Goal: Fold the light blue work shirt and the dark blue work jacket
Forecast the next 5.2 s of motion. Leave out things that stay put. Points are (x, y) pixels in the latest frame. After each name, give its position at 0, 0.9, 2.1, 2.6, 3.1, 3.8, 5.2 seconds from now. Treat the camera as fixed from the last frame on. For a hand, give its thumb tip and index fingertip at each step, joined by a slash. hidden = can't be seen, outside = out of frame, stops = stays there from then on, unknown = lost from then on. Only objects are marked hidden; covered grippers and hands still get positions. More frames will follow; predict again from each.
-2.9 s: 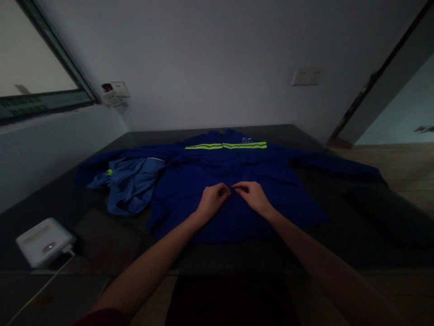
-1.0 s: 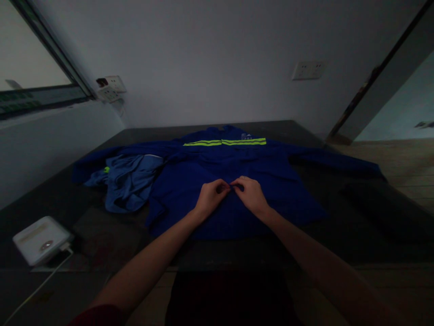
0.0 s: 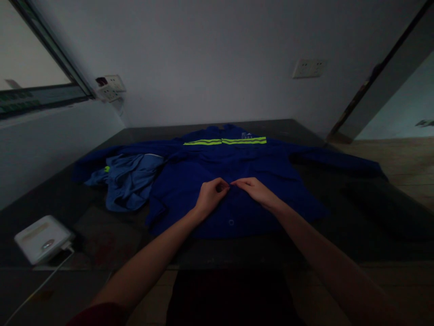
left hand: (228, 189)/(229, 188) (228, 189)/(229, 188) (230, 184)/(227, 186) (231, 188)/(229, 193) (230, 190)/(228, 195) (231, 191)/(230, 193) (230, 190)/(226, 197)

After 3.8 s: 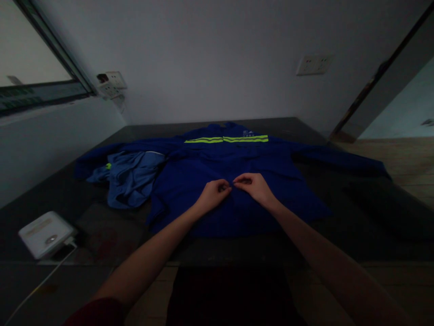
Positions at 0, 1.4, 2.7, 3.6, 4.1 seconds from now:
left hand: (232, 189)/(231, 191) (231, 188)/(227, 195) (227, 183)/(225, 193) (235, 226)/(235, 218) (237, 216)/(234, 215)
right hand: (234, 185)/(233, 183) (236, 186)/(235, 185) (229, 213)/(226, 214) (256, 212)/(241, 203) (245, 195)/(246, 193)

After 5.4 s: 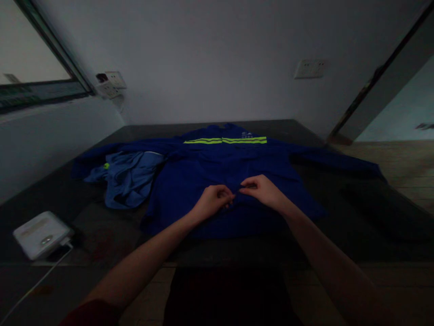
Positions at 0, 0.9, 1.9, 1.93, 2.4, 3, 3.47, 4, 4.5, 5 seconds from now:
left hand: (236, 197)/(233, 199) (236, 196)/(232, 199) (235, 199)/(233, 204) (235, 199)/(233, 205) (233, 201)/(231, 205) (232, 204)/(234, 205) (230, 202)/(230, 206) (238, 209)/(234, 204) (236, 201)/(229, 206) (234, 203)/(227, 207)
right hand: (239, 191)/(238, 190) (240, 193)/(234, 192) (238, 199)/(237, 196) (238, 199)/(238, 196) (236, 198)/(236, 199) (236, 199)/(235, 199) (235, 199)/(235, 199) (237, 197)/(238, 196) (236, 196)/(238, 195) (235, 199)/(236, 198)

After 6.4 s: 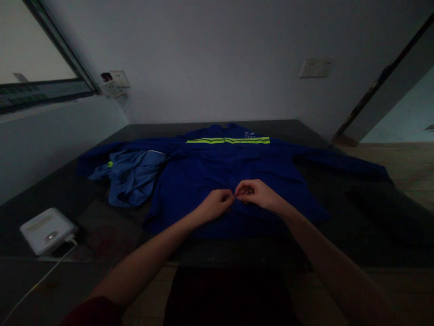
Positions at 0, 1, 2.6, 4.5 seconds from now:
dark blue work jacket with neon stripes: (231, 170) (230, 172) (230, 173) (230, 183)
left hand: (233, 199)/(232, 206) (228, 211)/(225, 216) (136, 215)/(145, 203) unknown
right hand: (236, 200)/(236, 197) (242, 208)/(245, 207) (321, 220)/(312, 202) (342, 236)/(346, 229)

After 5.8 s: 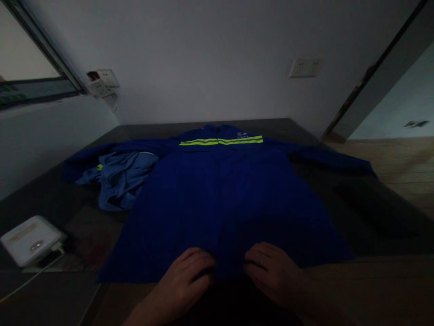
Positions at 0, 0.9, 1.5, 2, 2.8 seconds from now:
left hand: (208, 274)/(212, 280) (243, 258)/(254, 232) (245, 267)/(256, 239) (217, 213)/(228, 205) (155, 150)/(157, 144)
right hand: (250, 268)/(246, 273) (227, 182)/(224, 179) (211, 161)/(214, 155) (221, 151)/(222, 147) (221, 163)/(221, 157)

